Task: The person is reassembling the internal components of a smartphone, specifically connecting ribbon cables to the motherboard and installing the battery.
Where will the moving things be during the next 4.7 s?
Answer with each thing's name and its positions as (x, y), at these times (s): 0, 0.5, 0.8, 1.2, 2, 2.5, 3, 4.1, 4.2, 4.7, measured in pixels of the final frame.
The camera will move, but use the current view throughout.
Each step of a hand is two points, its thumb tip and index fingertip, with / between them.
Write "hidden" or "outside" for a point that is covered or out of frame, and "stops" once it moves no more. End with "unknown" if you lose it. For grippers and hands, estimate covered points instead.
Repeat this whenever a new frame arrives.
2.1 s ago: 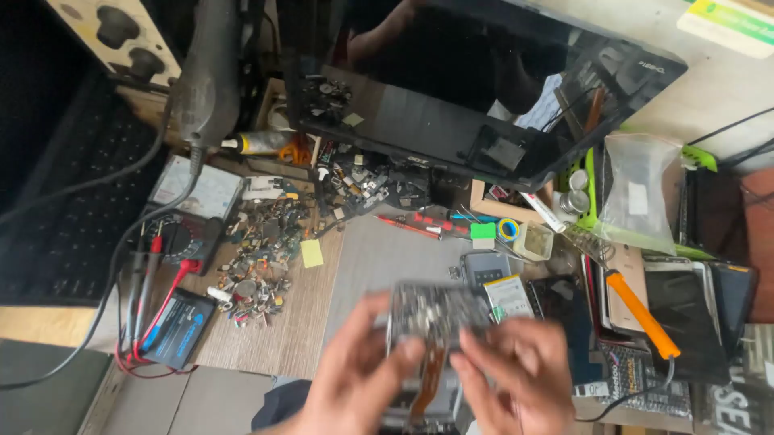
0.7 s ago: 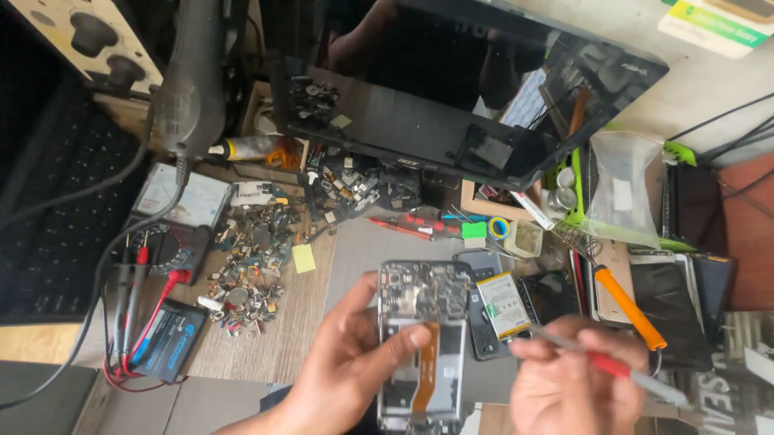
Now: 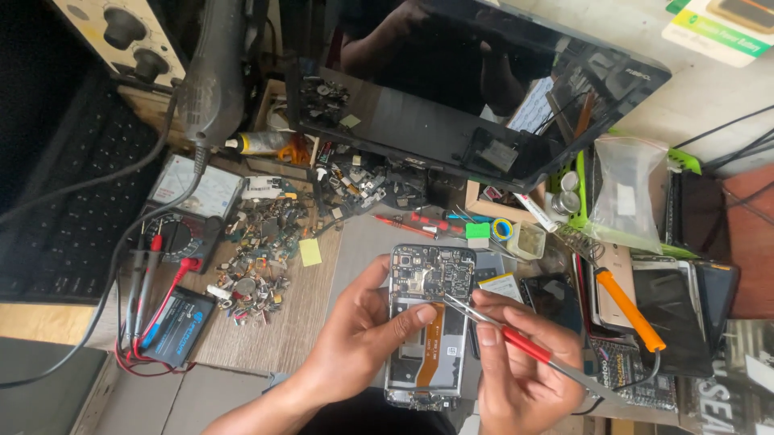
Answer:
opened smartphone with exposed motherboard: (429, 324) (430, 326) (432, 325) (430, 327) (434, 330) (434, 327) (435, 326) (434, 328) (433, 326) (414, 329)
metal tweezers with red grip: (528, 346) (536, 347) (553, 347) (537, 347) (577, 355) (607, 367) (503, 313) (499, 324) (496, 323) (494, 319)
left hand: (431, 310)/(433, 270) (433, 309)/(433, 267) (434, 310)/(436, 265) (434, 309)/(436, 270) (435, 312)/(436, 276) (430, 323)/(433, 292) (435, 319)/(436, 292) (439, 323)/(437, 303) (438, 322)/(435, 297) (423, 310)/(413, 290)
right hand: (487, 329)/(513, 315) (497, 330)/(521, 316) (511, 330)/(532, 312) (497, 328)/(517, 317) (538, 337)/(544, 320) (561, 351)/(566, 337) (456, 316)/(465, 278) (450, 313)/(465, 283) (449, 310)/(464, 285) (461, 312)/(455, 290)

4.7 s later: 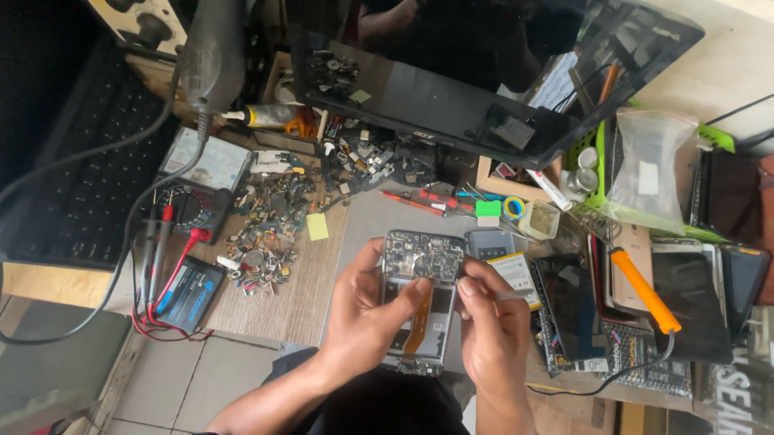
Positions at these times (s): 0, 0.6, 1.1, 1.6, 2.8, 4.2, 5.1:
opened smartphone with exposed motherboard: (418, 301) (413, 304) (409, 277) (375, 265) (363, 279) (403, 260) (406, 264)
metal tweezers with red grip: (502, 295) (497, 292) (489, 317) (452, 287) (435, 301) stops
silver phone battery with yellow edges: (514, 278) (514, 278) (514, 278) (514, 278) (582, 264) (425, 281) (400, 338)
left hand: (427, 280)/(417, 260) (428, 283)/(413, 261) (391, 250)/(389, 230) (362, 270)/(359, 234) (346, 269)/(342, 254) (331, 237)/(397, 228) (375, 264)/(396, 228)
right hand: (468, 287)/(462, 266) (458, 284)/(450, 274) (462, 316)/(456, 298) (439, 310)/(441, 299) (525, 272)/(548, 263) (411, 276)/(412, 243) (432, 266)/(445, 245)

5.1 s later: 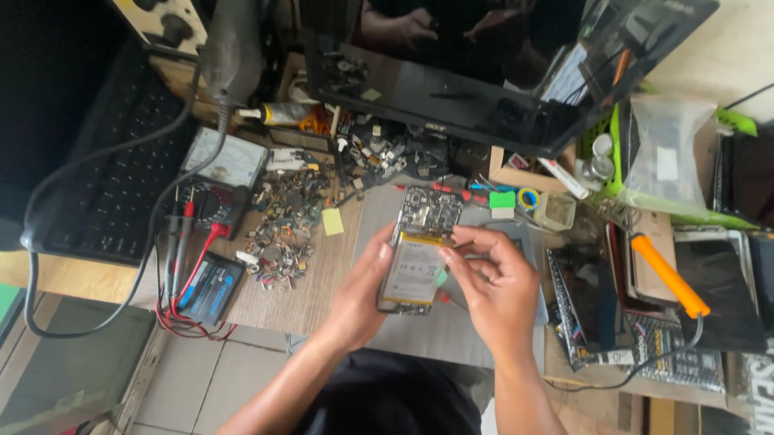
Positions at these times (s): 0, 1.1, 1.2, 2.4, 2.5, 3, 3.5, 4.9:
opened smartphone with exposed motherboard: (418, 250) (516, 122) (519, 117) (530, 77) (529, 81) (528, 79) (523, 85) (516, 78)
silver phone battery with yellow edges: (415, 269) (496, 155) (499, 149) (512, 113) (517, 115) (512, 115) (509, 120) (503, 117)
left hand: (388, 249)/(408, 216) (512, 143)/(521, 114) (515, 157)/(513, 112) (527, 129)/(535, 58) (531, 129)/(541, 60) (549, 92)/(567, 55) (552, 87)/(557, 71) (551, 76)/(554, 59)
right hand: (445, 252)/(457, 231) (535, 144)/(603, 52) (539, 136)/(606, 46) (632, 97)/(704, 34) (582, 108)/(617, 40) (554, 110)/(575, 71) (552, 112)/(573, 68) (545, 108)/(560, 66)

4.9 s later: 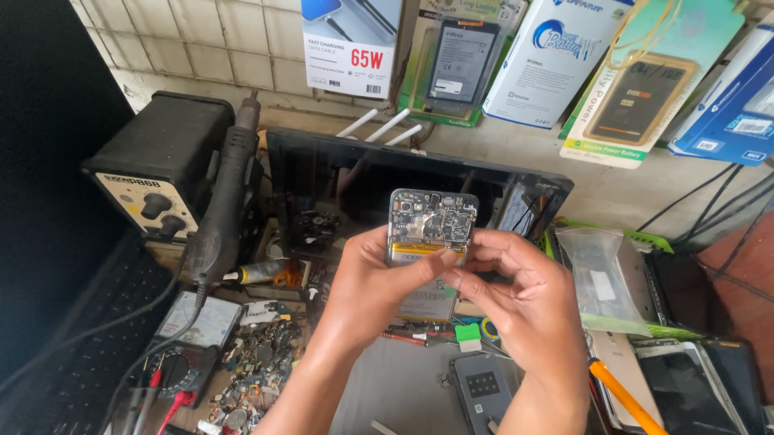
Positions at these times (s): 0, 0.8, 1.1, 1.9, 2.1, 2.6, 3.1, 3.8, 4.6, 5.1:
opened smartphone with exposed motherboard: (428, 256) (429, 277) (429, 274) (419, 261) (420, 260) (430, 263) (436, 270) (434, 266) (432, 266) (428, 269)
silver phone battery with yellow edges: (426, 284) (424, 301) (423, 296) (417, 287) (419, 284) (426, 289) (433, 295) (432, 292) (432, 291) (427, 297)
left hand: (450, 257)/(451, 244) (457, 276)/(460, 259) (455, 270)/(459, 260) (440, 253)/(445, 239) (441, 250)/(443, 246) (451, 258)/(452, 251) (452, 262)/(455, 258) (455, 259)/(452, 258) (448, 252)/(446, 245) (437, 262)/(436, 261)
right hand: (456, 275)/(462, 243) (470, 269)/(475, 261) (470, 269)/(475, 263) (455, 281)/(461, 241) (458, 276)/(458, 252) (469, 269)/(469, 259) (476, 268)/(480, 269) (472, 267)/(477, 272) (471, 265)/(472, 261) (465, 274)/(467, 271)

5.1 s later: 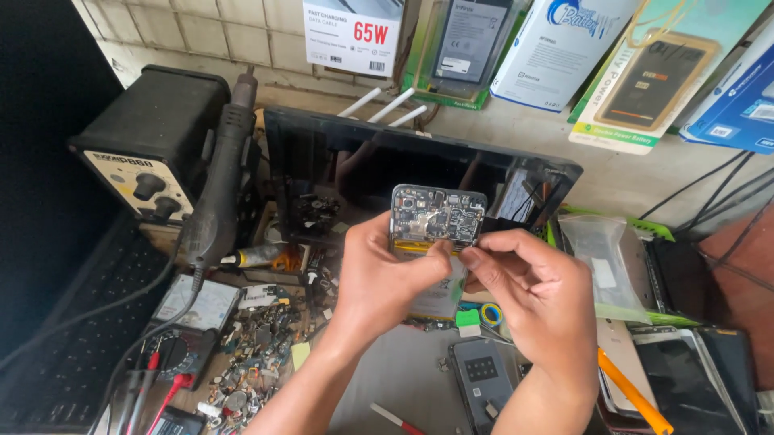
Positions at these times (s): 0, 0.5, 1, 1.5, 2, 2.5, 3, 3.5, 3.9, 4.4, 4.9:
opened smartphone with exposed motherboard: (433, 256) (439, 272) (436, 303) (438, 310) (436, 308) (437, 307) (424, 260) (433, 271) (429, 281) stops
silver phone battery with yellow edges: (432, 284) (437, 298) (427, 327) (427, 338) (426, 335) (428, 334) (428, 286) (437, 294) (437, 305) stops
left hand: (442, 249)/(441, 248) (456, 251)/(421, 278) (462, 286)/(466, 285) (462, 294)/(461, 299) (464, 289)/(467, 291) (465, 290)/(468, 290) (432, 223)/(369, 258) (389, 205)/(401, 243) (422, 234)/(419, 244) (422, 237)/(409, 254) (422, 237)/(420, 244)
right hand: (471, 261)/(472, 258) (479, 264)/(478, 266) (474, 267)/(484, 257) (476, 276)/(496, 257) (471, 270)/(497, 263) (470, 271)/(497, 265) (436, 318)/(426, 265) (449, 322)/(433, 285) (449, 329)/(433, 293) (446, 334)/(428, 297) (444, 334)/(427, 296)

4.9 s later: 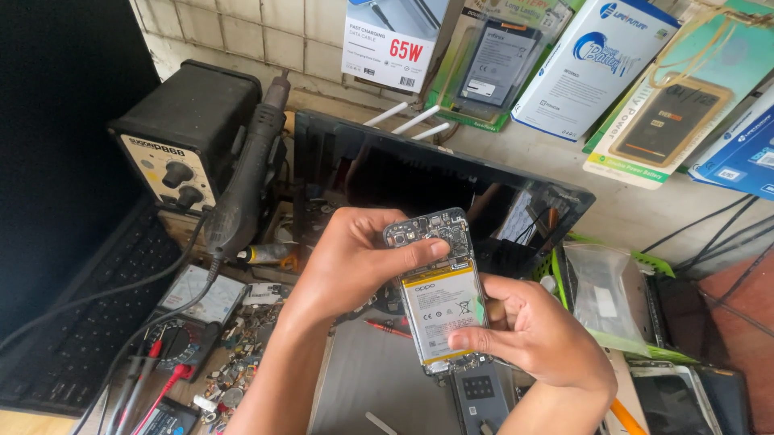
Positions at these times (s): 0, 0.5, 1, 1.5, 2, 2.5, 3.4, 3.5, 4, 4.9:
opened smartphone with exposed motherboard: (439, 291) (436, 291) (435, 294) (432, 296) (430, 299) (429, 300) (433, 277) (433, 291) (441, 306) (449, 308)
silver phone battery with yellow edges: (445, 315) (442, 315) (443, 317) (440, 320) (438, 323) (437, 322) (436, 301) (435, 315) (440, 330) (450, 330)
left hand: (443, 247)/(440, 253) (447, 254)/(438, 256) (456, 268)/(434, 262) (455, 254)/(437, 262) (452, 256)/(429, 271) (452, 253)/(401, 275) (453, 260)/(472, 220) (458, 287)/(473, 224) (463, 305)/(482, 273) (458, 323)/(480, 298)
right hand: (454, 344)/(438, 305) (451, 342)/(437, 307) (451, 346)/(437, 312) (446, 346)/(435, 316) (446, 347)/(434, 318) (445, 348)/(433, 318) (451, 375)/(478, 228) (451, 376)/(458, 239) (455, 377)/(466, 239) (449, 381)/(468, 236)

